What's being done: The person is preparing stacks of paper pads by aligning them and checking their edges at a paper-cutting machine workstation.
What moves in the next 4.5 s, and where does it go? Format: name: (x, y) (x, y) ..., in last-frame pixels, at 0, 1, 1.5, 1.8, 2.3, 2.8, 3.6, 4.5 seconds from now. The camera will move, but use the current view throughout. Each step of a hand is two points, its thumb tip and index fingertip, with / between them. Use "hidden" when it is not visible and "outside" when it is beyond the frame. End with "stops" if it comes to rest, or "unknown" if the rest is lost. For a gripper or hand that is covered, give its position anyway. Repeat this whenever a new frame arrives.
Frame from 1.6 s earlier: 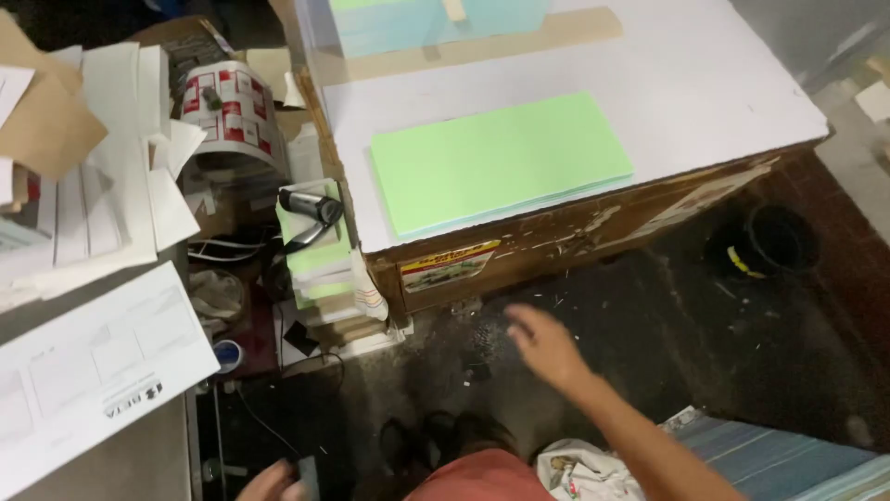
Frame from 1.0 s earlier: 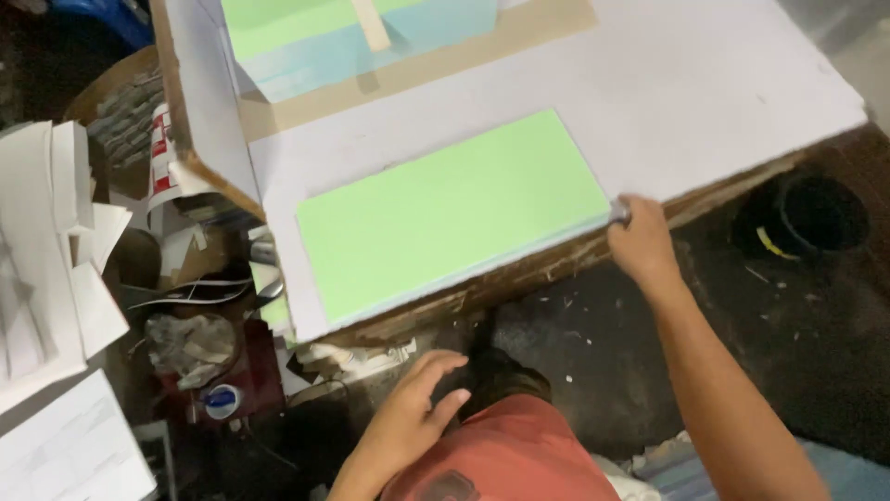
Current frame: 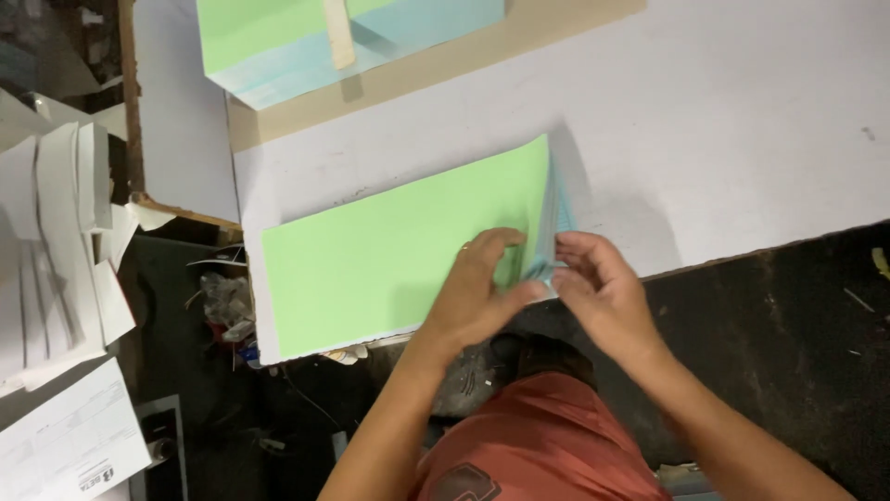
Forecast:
green-topped stack of blue and white paper: (414, 253) (417, 259) (412, 263) (397, 260) (384, 258) (386, 252) (385, 249) (381, 263)
left hand: (552, 300)/(522, 235) (529, 228)/(497, 220) (495, 243)/(490, 237) (491, 230)/(491, 228) (482, 227)/(485, 230) (463, 214)/(480, 222) (479, 213)/(488, 219) (477, 221)/(490, 227)
right hand: (562, 276)/(557, 243) (530, 273)/(539, 235) (590, 227)/(604, 181) (551, 170)/(512, 199) (566, 173)/(518, 201) (577, 177)/(528, 201) (582, 214)/(542, 216) (572, 228)/(546, 213)

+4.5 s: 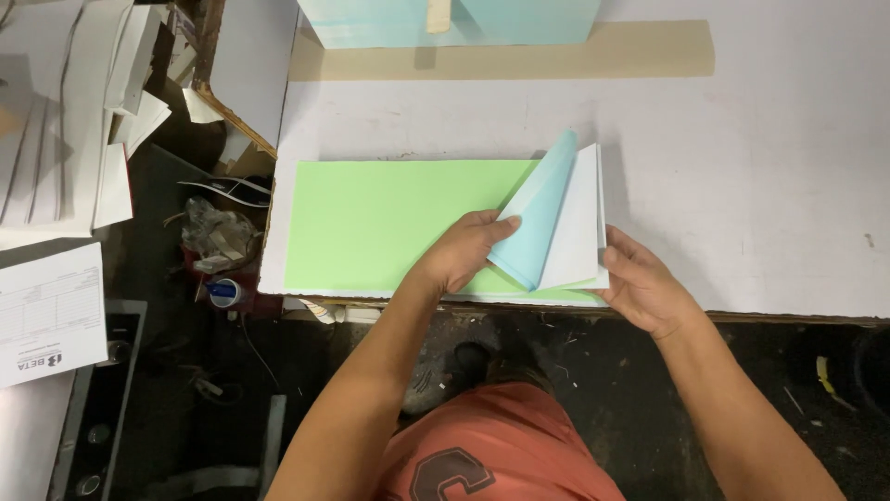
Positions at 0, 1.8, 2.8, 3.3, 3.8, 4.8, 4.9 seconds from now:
green-topped stack of blue and white paper: (442, 225) outside outside outside outside outside outside
left hand: (516, 219)/(523, 229) outside outside outside outside outside outside

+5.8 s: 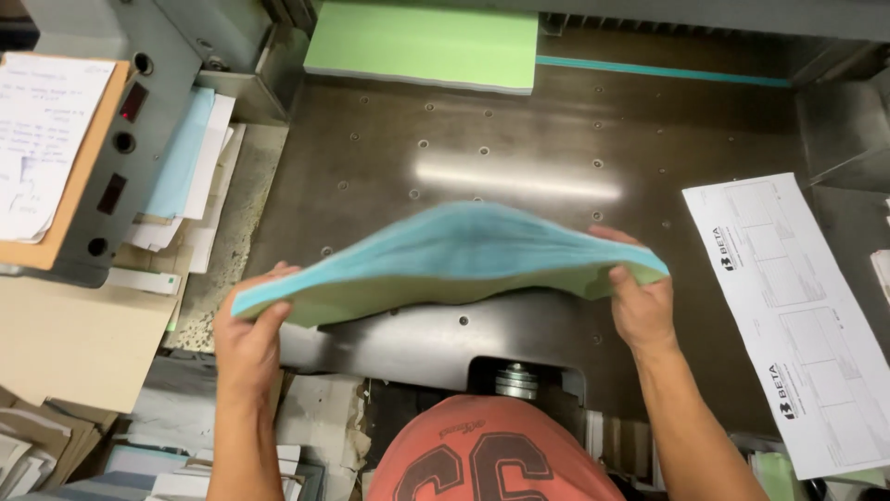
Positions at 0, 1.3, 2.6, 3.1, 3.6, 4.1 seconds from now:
green-topped stack of blue and white paper: (456, 262) (457, 293) (450, 294) (448, 295) (447, 265) (413, 276)
left hand: (295, 299)/(283, 272) (291, 343)/(248, 300) (297, 341)/(275, 317) (297, 347)/(283, 332) (306, 258)/(288, 237) (356, 282)/(305, 266)
right hand: (612, 267)/(603, 230) (617, 295)/(649, 246) (612, 286)/(605, 264) (606, 293)/(599, 274) (561, 301)/(555, 289) (503, 328)/(493, 324)

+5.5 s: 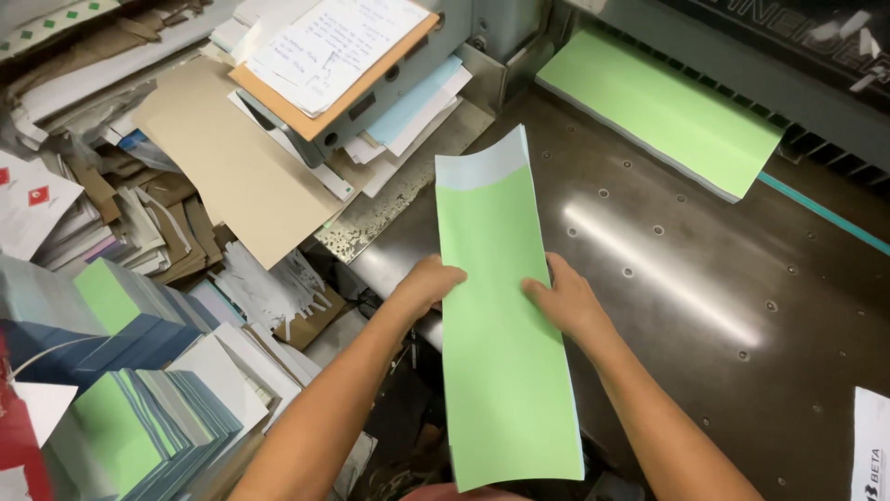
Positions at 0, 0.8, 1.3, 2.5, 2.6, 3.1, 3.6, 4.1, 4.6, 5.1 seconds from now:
green-topped stack of blue and white paper: (503, 313) (581, 149) (569, 191) (565, 207) (566, 216) (566, 209) (559, 231) (548, 221) (522, 256) (553, 319)
left hand: (468, 273)/(468, 275) (505, 182)/(478, 121) (492, 204)/(491, 170) (492, 242)/(487, 205) (492, 245)/(492, 213) (492, 249)/(488, 223) (495, 262)/(496, 243) (492, 276)/(492, 264) (506, 325)/(506, 316) (532, 335)/(531, 335)
right hand: (527, 279)/(540, 256) (620, 201)/(633, 156) (641, 207)/(618, 184) (625, 245)/(615, 212) (625, 245)/(613, 216) (615, 251)/(603, 228) (608, 263)/(594, 247) (599, 272)/(588, 259) (573, 248)/(583, 243) (687, 293)/(708, 267)

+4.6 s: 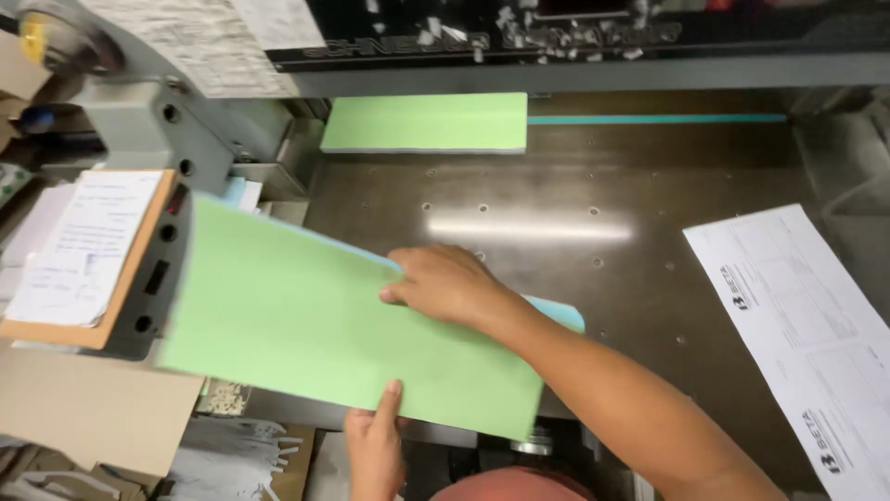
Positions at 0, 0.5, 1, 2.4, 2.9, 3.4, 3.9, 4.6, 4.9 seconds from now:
green-topped stack of blue and white paper: (364, 323) (450, 341) (466, 325) (507, 316) (503, 328) (493, 329) (513, 337) (504, 347) (501, 350)
left hand: (393, 385)/(397, 373) (437, 369)/(443, 365) (436, 356)/(444, 358) (369, 324)/(374, 311) (365, 336)/(356, 320) (362, 345)/(350, 323) (366, 342)/(356, 328) (371, 361)/(364, 346) (385, 340)/(387, 324)
right hand: (387, 298)/(402, 283) (512, 266)/(523, 231) (612, 352)/(560, 364) (661, 326)/(660, 312) (690, 355)/(682, 329) (657, 357)/(670, 334) (661, 351)/(678, 351) (653, 365)/(668, 355) (666, 398)/(674, 381)

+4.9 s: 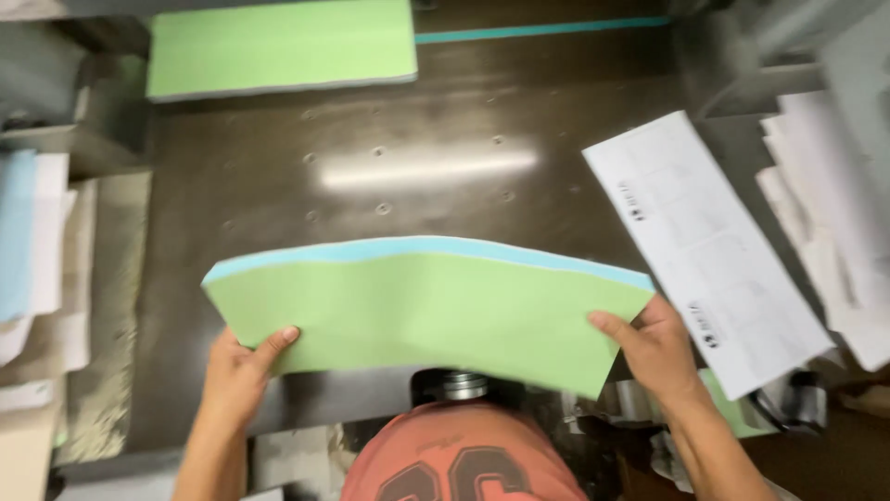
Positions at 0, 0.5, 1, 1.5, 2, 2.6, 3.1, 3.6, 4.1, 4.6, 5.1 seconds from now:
green-topped stack of blue and white paper: (431, 306) (539, 314) (488, 288) (458, 315) (428, 376) (392, 398) (376, 315) (282, 80) (257, 48) (240, 30) (250, 26)
left hand: (294, 329)/(291, 310) (454, 217)/(449, 193) (449, 395)/(405, 342) (392, 431)/(379, 366) outside/(354, 482) outside/(256, 473) (225, 394)/(238, 356) (76, 157)/(151, 103) (93, 112)/(161, 61) (132, 86)/(188, 63) (199, 12)/(222, 23)
right hand: (595, 312)/(598, 293) (620, 403)/(620, 395) (554, 393)/(553, 384) (523, 406)/(512, 392) (407, 481)/(404, 459) (503, 407)/(482, 385) (459, 337)/(480, 300) (383, 111)/(384, 96) (345, 59)/(342, 53) (312, 28)/(318, 23) (367, 41)/(388, 31)

